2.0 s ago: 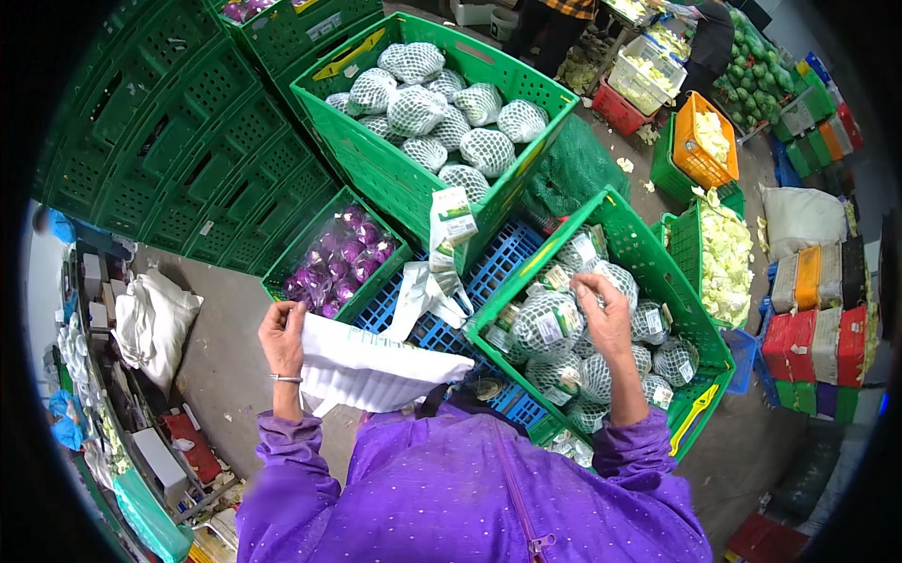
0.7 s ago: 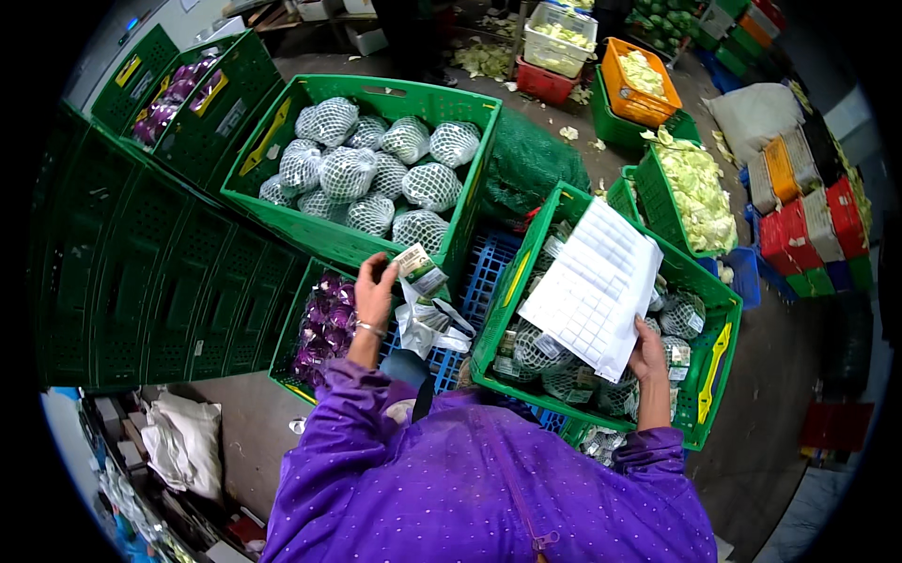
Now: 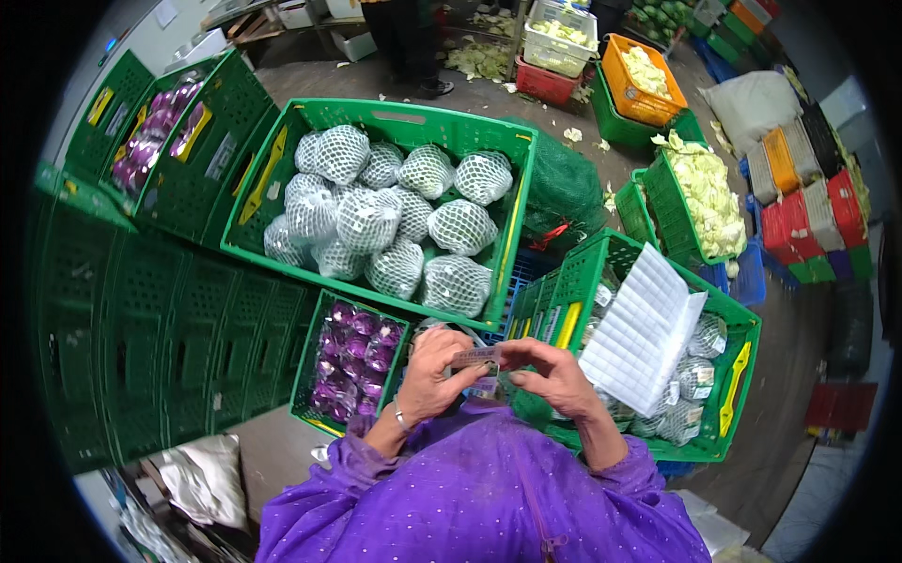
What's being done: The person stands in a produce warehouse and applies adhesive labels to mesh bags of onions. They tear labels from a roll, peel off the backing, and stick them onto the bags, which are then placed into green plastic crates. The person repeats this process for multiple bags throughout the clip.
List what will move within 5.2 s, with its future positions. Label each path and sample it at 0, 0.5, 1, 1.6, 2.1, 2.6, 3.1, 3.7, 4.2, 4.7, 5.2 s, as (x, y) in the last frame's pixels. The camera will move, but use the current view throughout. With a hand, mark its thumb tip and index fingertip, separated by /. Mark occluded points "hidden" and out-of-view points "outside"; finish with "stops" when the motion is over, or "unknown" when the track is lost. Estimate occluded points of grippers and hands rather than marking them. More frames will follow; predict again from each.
long strip of printed labels: (476, 360) (409, 354) (389, 282) (374, 236) (397, 192) (493, 263) (580, 278) (427, 279) (419, 298) (403, 311) (426, 281)
green and white adhesive label: hidden (484, 259) (466, 283) stops
left hand: (484, 373)/(475, 362) (389, 348)/(391, 341) (375, 267)/(376, 262) (369, 213)/(358, 198) (364, 171)/(356, 150) (484, 236)/(497, 199) (495, 254)/(500, 229) (441, 285)/(438, 252) (421, 278)/(423, 261) (401, 292)/(389, 290) (399, 275)/(380, 274)
right hand: (513, 374)/(502, 355) (498, 248)/(500, 247) (467, 294)/(493, 263) (382, 267)/(382, 246) (461, 250)/(461, 230) (461, 290)/(511, 217) (698, 341)/(721, 327) (495, 309)/(505, 261) (430, 289)/(432, 271) (481, 227)/(474, 227) (468, 220)/(472, 219)

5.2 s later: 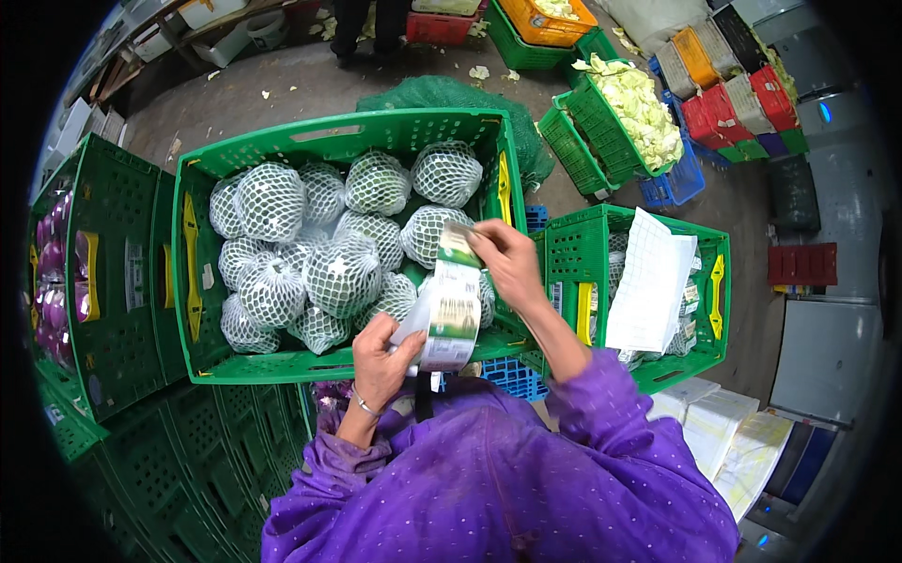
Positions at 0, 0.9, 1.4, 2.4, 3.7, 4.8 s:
long strip of printed labels: (444, 327) (421, 318) (419, 307) (382, 310) (382, 363) (402, 373)
green and white adhesive label: hidden hidden hidden (381, 227) (383, 176) (383, 176)
left hand: (417, 336)/(395, 342) (411, 274)/(407, 269) (383, 301)/(368, 296) (344, 286)/(333, 301) (357, 391)/(349, 391) (382, 387)/(374, 397)
right hand: (469, 245)/(470, 242) (430, 281)/(426, 274) (466, 159)/(474, 153) (398, 205)/(395, 203) (368, 237)/(366, 237) (422, 316)/(418, 316)

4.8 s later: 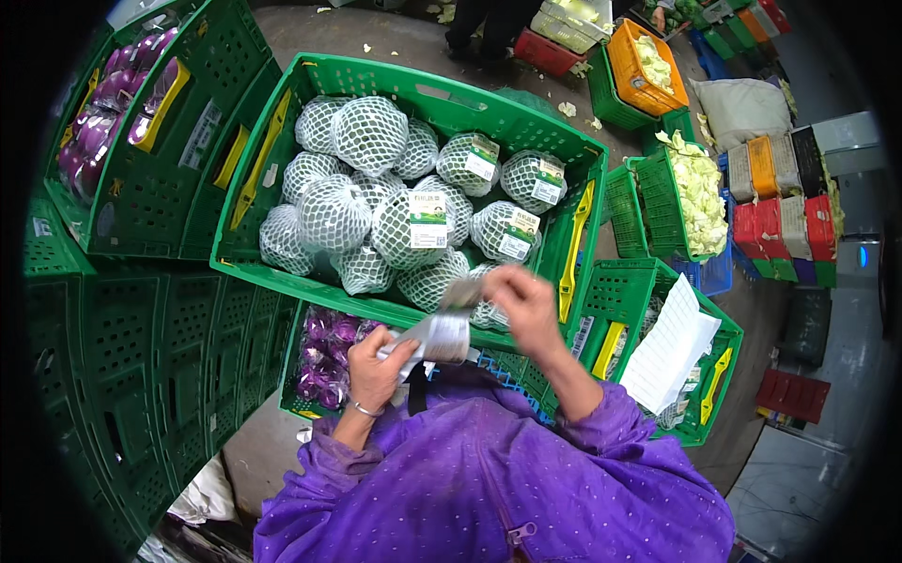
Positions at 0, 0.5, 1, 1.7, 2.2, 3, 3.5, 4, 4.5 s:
long strip of printed labels: (434, 341) (413, 349) (438, 338) (432, 315) (429, 304) (433, 321) (418, 321) (414, 314) (376, 308)
green and white adhesive label: (459, 298) (452, 280) (452, 280) (452, 280) (452, 280) (452, 280) (452, 280) (452, 280) hidden
green and white adhesive label: hidden hidden (450, 313) (459, 216) (454, 205) stops
left hand: (410, 347)/(396, 354) (391, 340)/(391, 336) (428, 303)/(407, 314) (419, 286)/(409, 282) (413, 282)/(399, 282) (413, 310)/(403, 311) (412, 308)/(398, 316) (389, 299)/(386, 299) (360, 292)/(353, 298)
right hand: (487, 289)/(481, 288) (467, 281)/(489, 241) (473, 302)/(472, 299) (467, 212)/(467, 192) (466, 217)/(463, 190) (475, 215)/(449, 178) (452, 213)/(441, 189) (456, 275)/(436, 248) (395, 299)/(388, 288)

